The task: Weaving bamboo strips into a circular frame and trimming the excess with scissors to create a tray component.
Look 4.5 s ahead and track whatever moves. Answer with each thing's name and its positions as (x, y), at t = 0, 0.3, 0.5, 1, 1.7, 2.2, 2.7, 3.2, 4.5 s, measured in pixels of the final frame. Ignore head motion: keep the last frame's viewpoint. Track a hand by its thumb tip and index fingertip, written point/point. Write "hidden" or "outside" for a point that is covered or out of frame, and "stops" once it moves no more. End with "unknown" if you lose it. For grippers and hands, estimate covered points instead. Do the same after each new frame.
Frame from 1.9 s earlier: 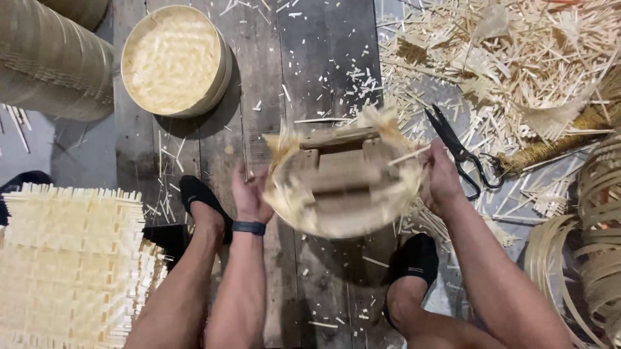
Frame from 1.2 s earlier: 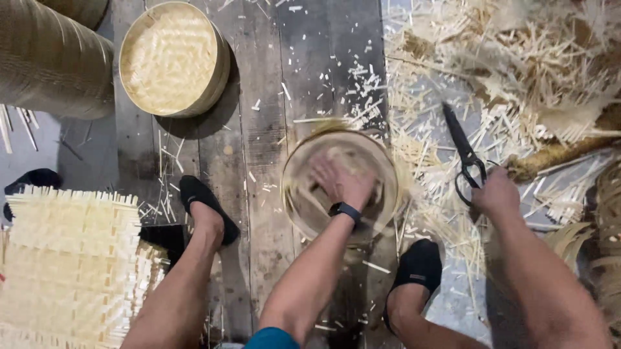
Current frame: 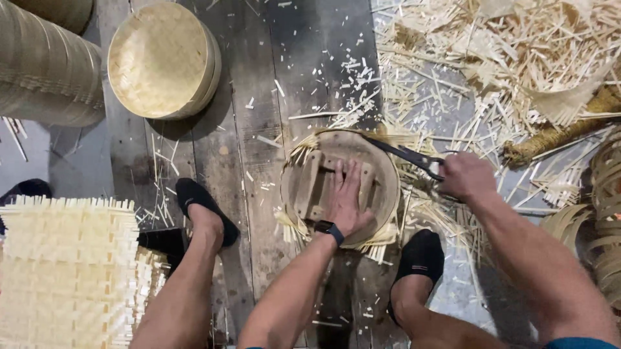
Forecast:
round wooden mold with frame base: (340, 188) (342, 190) (339, 190) (338, 188) (337, 192) (337, 196) (324, 193) stops
large black scissors: (419, 160) (396, 148) (418, 158) (416, 156) (390, 149) (383, 150) (380, 157) (385, 155) (397, 160)
round woven bamboo tray: (340, 188) (342, 190) (339, 190) (338, 188) (337, 192) (337, 196) (324, 193) stops
left hand: (370, 211)/(357, 160) (369, 212)/(359, 162) (355, 226)/(367, 178) (364, 198)/(325, 168) (369, 214)/(345, 174) (354, 233)/(351, 187) (362, 183)/(315, 156) (364, 204)/(334, 158) (365, 206)/(332, 173)
right hand: (435, 170)/(449, 169) (411, 167)/(434, 150) (435, 182)/(449, 175) (434, 173)/(449, 167) (406, 170)/(426, 150) (399, 169)/(425, 157) (390, 173)/(420, 161) (388, 177)/(417, 165) (419, 171)/(431, 167)

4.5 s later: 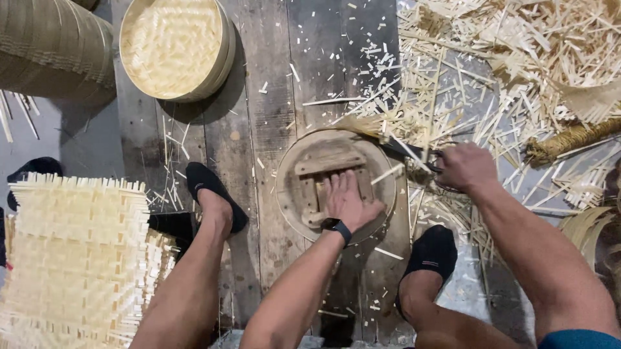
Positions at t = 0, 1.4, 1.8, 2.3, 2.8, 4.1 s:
round wooden mold with frame base: (336, 186) (340, 190) (340, 194) (340, 196) (348, 202) (347, 182)
large black scissors: (415, 157) (393, 145) (426, 156) (455, 134) (478, 145) (478, 145)
round woven bamboo tray: (336, 186) (339, 190) (339, 195) (341, 196) (348, 199) (344, 184)
left hand: (380, 204)/(347, 168) (350, 239)/(359, 192) (339, 245)/(358, 207) (349, 233)/(354, 218) (382, 151)/(373, 151) (300, 216)/(298, 215)
right hand: (437, 169)/(451, 166) (413, 167)/(427, 156) (446, 171)/(465, 168) (463, 165)/(484, 162) (397, 204)/(402, 204) (394, 214)/(398, 213)

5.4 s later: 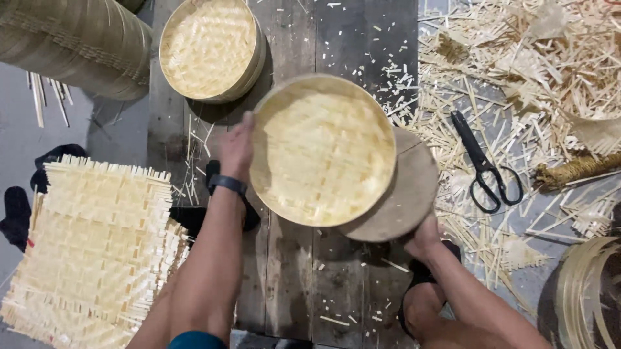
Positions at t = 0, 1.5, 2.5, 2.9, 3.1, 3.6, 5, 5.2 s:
round wooden mold with frame base: (393, 189) (376, 188) (374, 184) (358, 178) (354, 180) (355, 174) hidden hidden
round woven bamboo tray: (322, 151) (179, 35) (199, 49) stops
square woven bamboo mat: (97, 240) (97, 240) (97, 240) (79, 267) (82, 269) (90, 258) (359, 178) (362, 176)
left hand: (249, 112)/(259, 127) (204, 92)/(209, 83) (180, 135)/(154, 102) (166, 263)/(134, 253) (170, 265)/(112, 242) (155, 282)/(120, 271) (301, 186)/(294, 187) (303, 191)/(296, 190)
right hand: (426, 197)/(403, 189) (434, 228)/(422, 236) (432, 220)/(421, 230) (390, 218)/(386, 228) (392, 224)/(387, 238) (408, 222)/(398, 232) (373, 206)/(385, 179) (358, 217)/(358, 186)

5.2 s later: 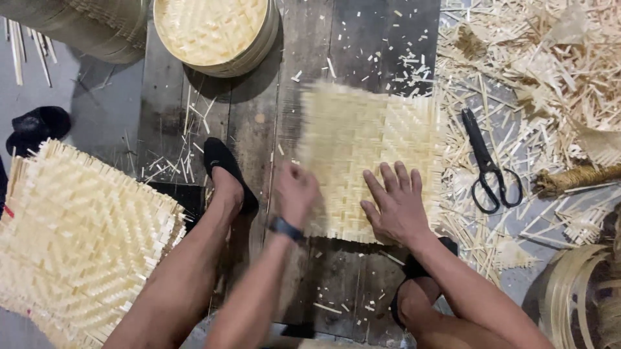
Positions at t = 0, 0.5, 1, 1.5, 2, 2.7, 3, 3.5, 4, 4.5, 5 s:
square woven bamboo mat: (369, 163) (358, 165) (342, 161) (340, 150) (369, 160) stops
thin bamboo hoop: hidden hidden hidden outside outside (466, 282) (466, 291) (410, 152) (390, 127) (373, 158) (367, 158)
left hand: (307, 174)/(300, 172) (300, 174)/(290, 165) (296, 168)/(282, 163) (297, 166)/(274, 155) (542, 209)/(555, 166) (381, 141)/(379, 206) (362, 136)/(371, 199) (293, 122)/(309, 134) (284, 124)/(298, 128) (299, 151)/(298, 151) (304, 162)/(297, 155)
right hand: (365, 203)/(367, 172) (361, 206)/(364, 173) outside outside outside (391, 202)/(448, 193) (381, 196)/(429, 185) (563, 127)/(514, 126) (512, 143)/(507, 114) (443, 157)/(444, 149) (431, 159)/(440, 153)

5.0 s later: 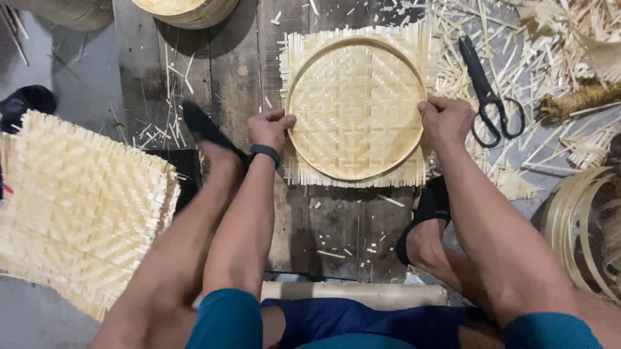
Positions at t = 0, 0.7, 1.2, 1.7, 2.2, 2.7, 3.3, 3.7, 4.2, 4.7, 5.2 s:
round wooden mold with frame base: hidden hidden hidden hidden hidden hidden hidden hidden (377, 107) (360, 118) (361, 113)
large black scissors: (485, 95) (485, 95) (485, 95) (485, 95) (485, 95) (485, 95) (485, 95) (485, 95) (485, 95) (463, 101) (447, 107)
square woven bamboo mat: (355, 107) (355, 107) (355, 107) (362, 102) (359, 113) (353, 120) (346, 106) (344, 120) (377, 104) (360, 118) (361, 113)
thin bamboo hoop: (356, 109) (356, 116) (364, 102) (363, 97) (360, 108) (354, 119) (346, 108) (344, 120) (377, 107) (360, 118) (361, 113)
left hand: (292, 118)/(284, 112) (290, 123)/(287, 120) (346, 50)/(340, 33) (360, 34)/(360, 32) (355, 43)/(346, 61) (311, 64)/(306, 80) (266, 96)/(256, 94) (277, 105)/(294, 108) (281, 77)/(288, 85) (384, 81)/(320, 88) (400, 116)/(367, 75)
right hand: (422, 104)/(431, 97) (421, 110)/(425, 108) (335, 165)/(348, 116) (369, 54)/(376, 24) (393, 29)/(407, 29) (404, 49)/(400, 69) (522, 80)/(536, 88) (404, 104)/(393, 112) (463, 83)/(422, 95) (461, 136)/(482, 124) (452, 140)/(471, 124)

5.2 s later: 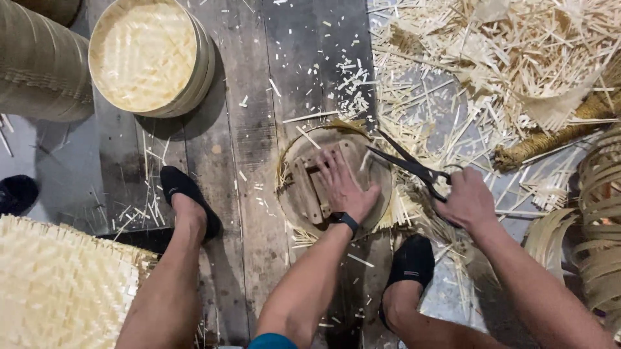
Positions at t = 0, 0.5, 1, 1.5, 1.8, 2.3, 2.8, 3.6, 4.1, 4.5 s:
large black scissors: (419, 171) (409, 162) (399, 151) (414, 157) (406, 155) (403, 155) (406, 153) (381, 146) (374, 146) (382, 148)
left hand: (375, 181)/(335, 146) (372, 190)/(337, 149) (371, 200)/(347, 153) (361, 219)/(356, 166) (350, 220)/(341, 173) (369, 202)/(336, 169) (357, 224)/(346, 180) (335, 237)/(349, 193) (360, 194)/(327, 154) (353, 213)/(340, 164)
right hand: (434, 198)/(451, 179) (417, 173)/(437, 170) (409, 176)/(433, 162) (421, 171)/(447, 168) (414, 176)/(435, 174) (416, 177)/(432, 171) (422, 163)/(435, 170) (402, 161)/(417, 154) (389, 167)/(409, 152) (397, 168)/(423, 162)

